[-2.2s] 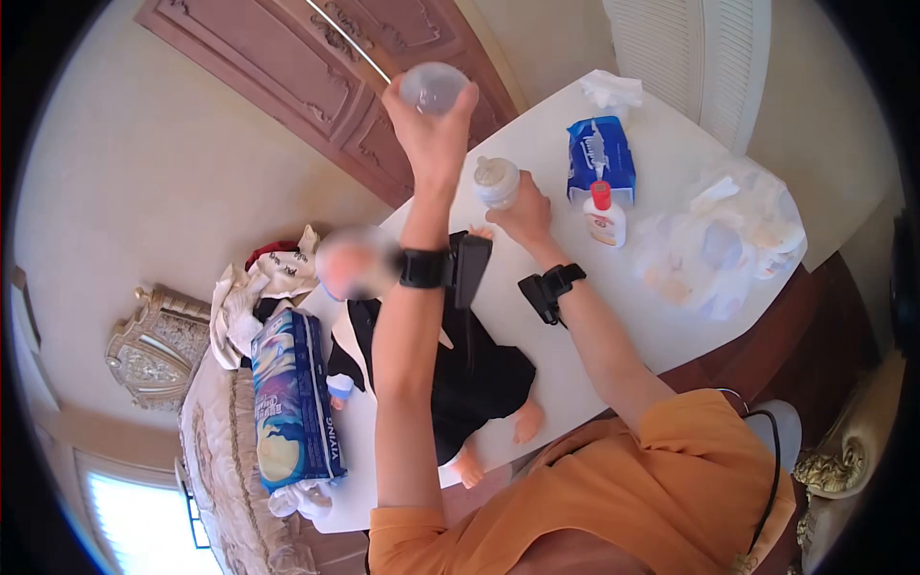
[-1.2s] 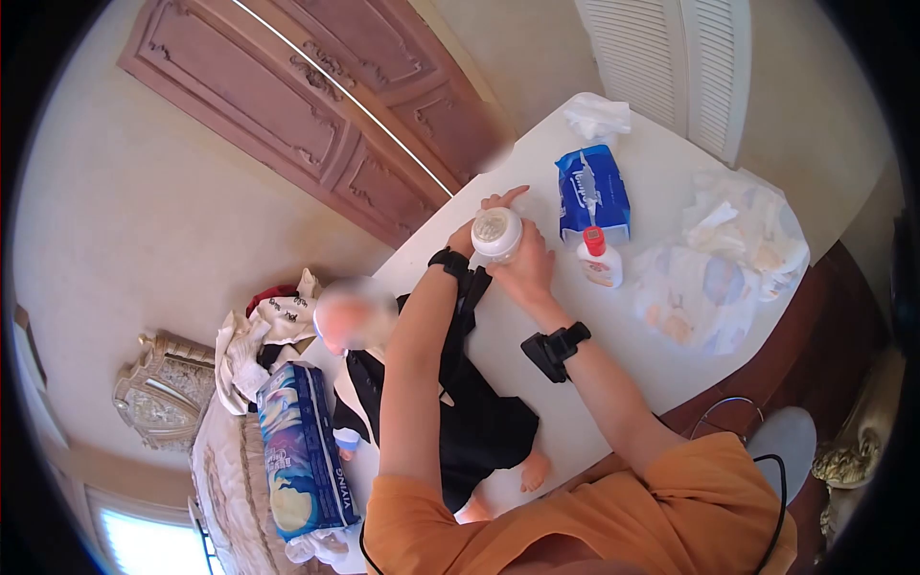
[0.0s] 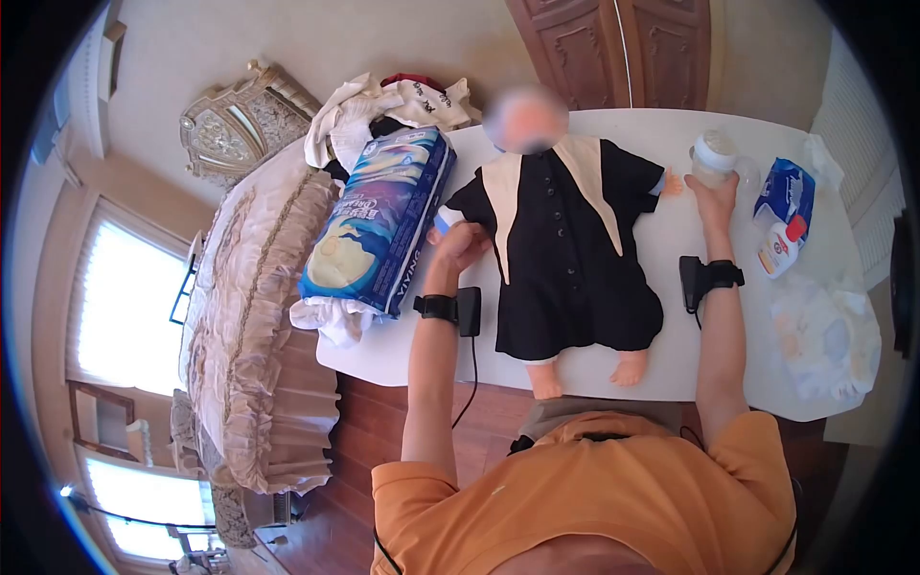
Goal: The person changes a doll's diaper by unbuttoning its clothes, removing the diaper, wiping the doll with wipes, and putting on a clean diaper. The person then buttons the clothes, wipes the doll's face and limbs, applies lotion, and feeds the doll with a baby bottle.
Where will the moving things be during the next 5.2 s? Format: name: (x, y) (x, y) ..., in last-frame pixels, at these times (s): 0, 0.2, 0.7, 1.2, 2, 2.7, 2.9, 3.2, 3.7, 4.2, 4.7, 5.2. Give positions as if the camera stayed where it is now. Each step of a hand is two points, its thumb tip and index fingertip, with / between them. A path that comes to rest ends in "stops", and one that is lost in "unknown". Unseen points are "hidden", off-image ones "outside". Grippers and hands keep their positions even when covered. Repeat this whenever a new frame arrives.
baby bottle with milk: (712, 160) (708, 160) (709, 159) (708, 161) (706, 160) (707, 159) (695, 128) (635, 108) (599, 130) (586, 134) stops
left hand: (485, 226)/(492, 223) (482, 206)/(491, 198) (497, 166)/(511, 160) (502, 170)/(514, 166) (497, 187)/(507, 184) (499, 246)/(504, 243) (499, 235)/(502, 231) (490, 223)/(492, 218) (491, 251)/(489, 242) (497, 255)/(496, 244) (499, 260)/(501, 251) (498, 269)/(499, 262)
right hand: (689, 176)/(722, 165) (685, 177)/(718, 164) (685, 178)/(717, 165) (685, 175)/(716, 165) (684, 175)/(715, 164) (682, 173)/(714, 163) (673, 145)/(701, 129) (627, 132)/(646, 107) (605, 156)/(615, 122) (597, 159)/(603, 120) (602, 162)/(604, 128) (606, 163)/(602, 124)

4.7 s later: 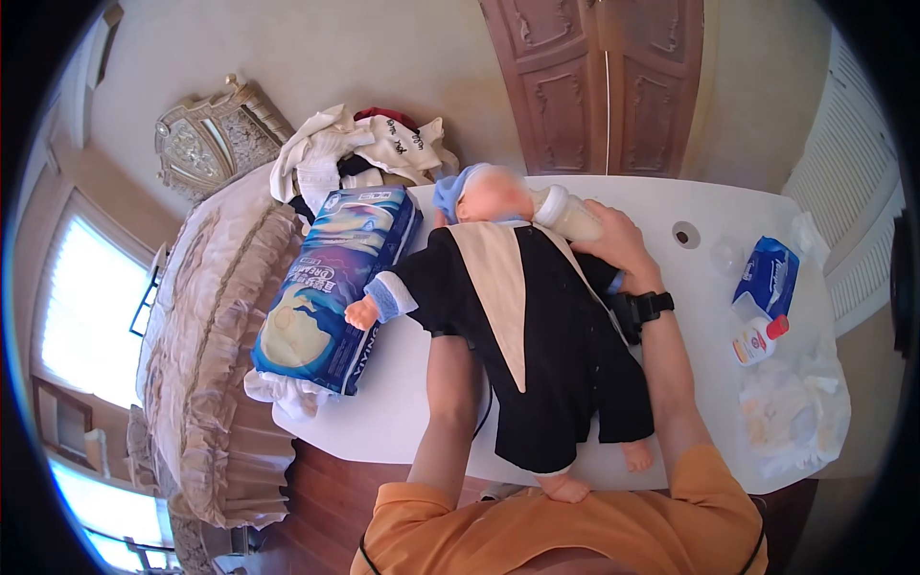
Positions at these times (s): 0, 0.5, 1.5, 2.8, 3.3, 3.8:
baby bottle with milk: (566, 216) (570, 215) (576, 209) (573, 210) (575, 210) (579, 195)
right hand: (581, 246)/(586, 206) (585, 248)/(585, 202) (594, 219)/(604, 195) (591, 203)/(602, 184) (601, 212)/(599, 189) (611, 189)/(609, 178)

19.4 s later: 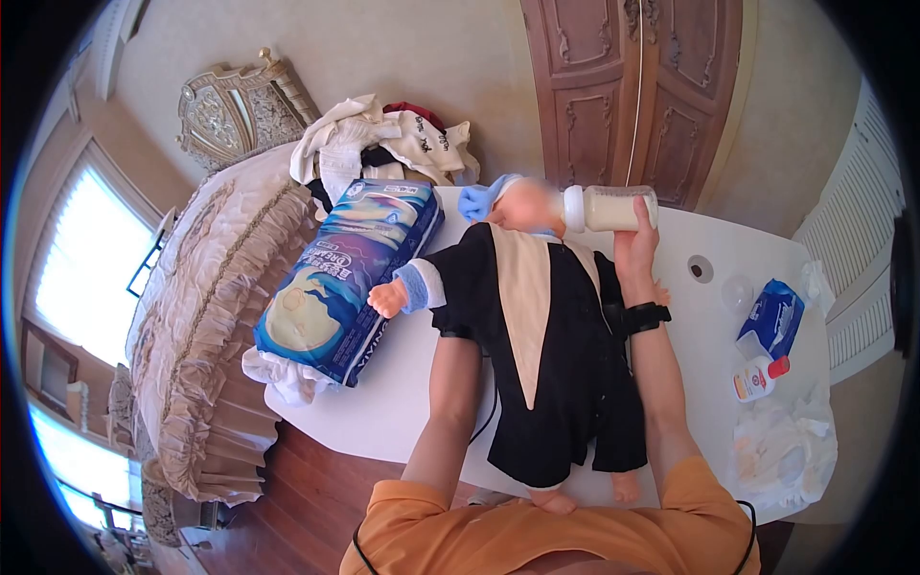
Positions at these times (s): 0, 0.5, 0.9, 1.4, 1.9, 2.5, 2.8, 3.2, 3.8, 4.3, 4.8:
right hand: (640, 200)/(637, 192) (639, 200)/(639, 195) (642, 201)/(642, 197) (640, 200)/(638, 192) (641, 201)/(639, 193) (643, 202)/(641, 199) (643, 202)/(641, 196) (641, 201)/(638, 194) (642, 202)/(640, 195) (638, 203)/(637, 202) (636, 214)/(631, 213)

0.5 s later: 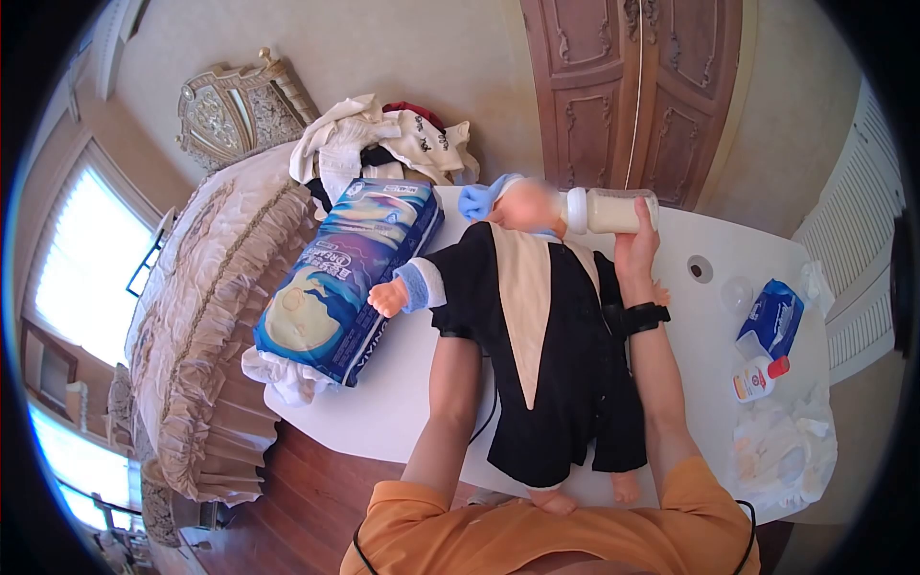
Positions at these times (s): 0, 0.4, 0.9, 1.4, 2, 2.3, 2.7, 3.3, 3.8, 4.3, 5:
baby bottle with milk: (609, 211) (612, 213) (608, 210) (609, 211) (612, 214) (611, 213) (608, 211) (609, 212) (609, 214) (607, 222) (598, 247)
right hand: (640, 200)/(639, 195) (642, 201)/(643, 197) (641, 200)/(638, 192) (642, 201)/(639, 193) (643, 202)/(641, 199) (643, 202)/(641, 196) (641, 201)/(638, 194) (642, 202)/(640, 195) (639, 203)/(637, 202) (637, 215)/(631, 213) (610, 274)/(612, 252)

